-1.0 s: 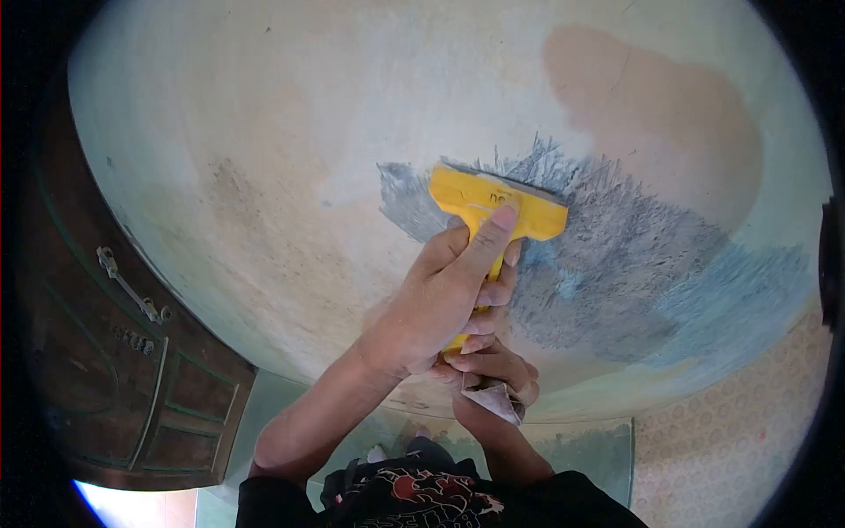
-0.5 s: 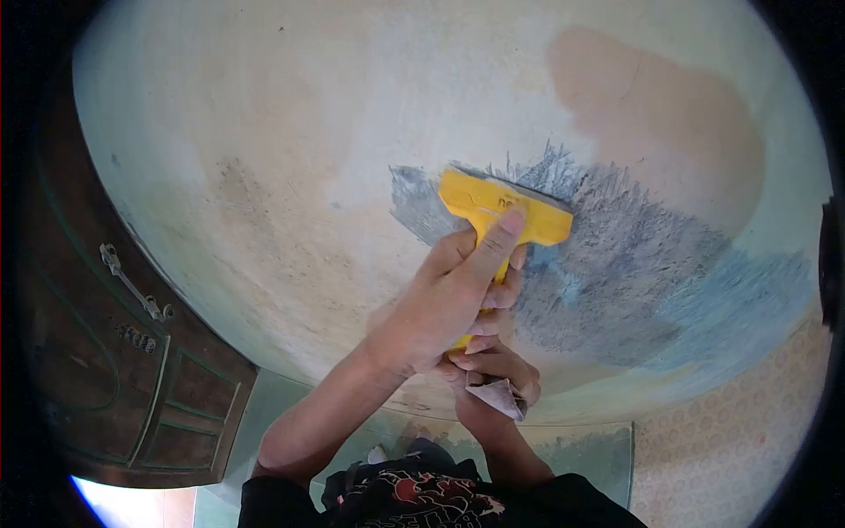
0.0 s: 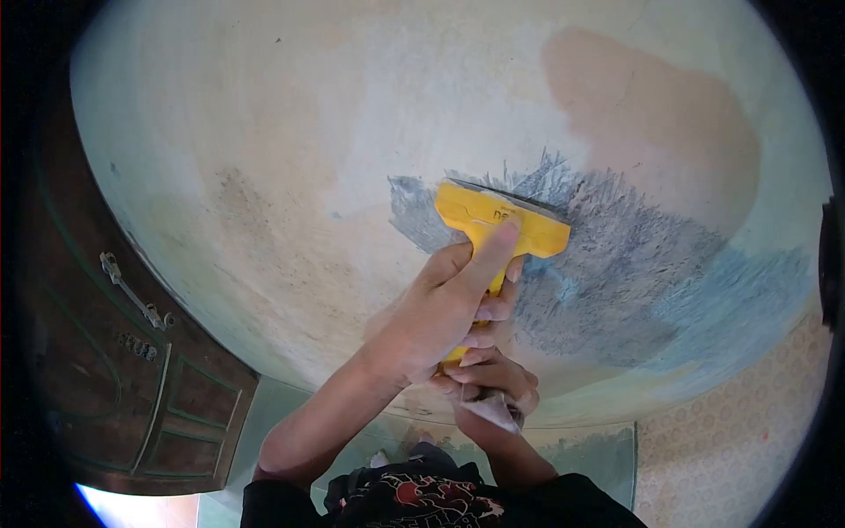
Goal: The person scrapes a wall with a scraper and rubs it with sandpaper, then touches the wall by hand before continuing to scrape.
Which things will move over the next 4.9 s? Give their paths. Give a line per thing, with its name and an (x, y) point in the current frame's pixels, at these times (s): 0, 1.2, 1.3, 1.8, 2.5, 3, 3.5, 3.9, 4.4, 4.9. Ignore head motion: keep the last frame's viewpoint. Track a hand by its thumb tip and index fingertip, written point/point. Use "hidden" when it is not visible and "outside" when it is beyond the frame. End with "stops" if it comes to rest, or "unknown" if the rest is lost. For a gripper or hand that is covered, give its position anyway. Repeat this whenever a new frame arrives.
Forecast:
yellow paint scraper: (498, 230) (494, 226) (491, 223) (487, 233) (485, 227) (485, 226) (483, 230) stops
folded piece of sandpaper: (494, 409) (496, 392) (490, 395) (486, 396) (486, 393) (486, 389) (483, 394) (475, 396) (479, 390) (478, 388)
left hand: (512, 219)/(512, 278) (508, 215)/(506, 272) (507, 215)/(506, 274) (503, 226)/(499, 280) (499, 220)/(500, 276) (498, 222)/(494, 279) stops
right hand: (432, 378)/(455, 369) (429, 374)/(461, 364) (429, 371)/(453, 362) (427, 372)/(445, 363) (419, 372)/(445, 363) (421, 369)/(444, 363) (423, 370)/(446, 366) (419, 373)/(441, 365) (417, 371)/(450, 367) (422, 366)/(442, 364)

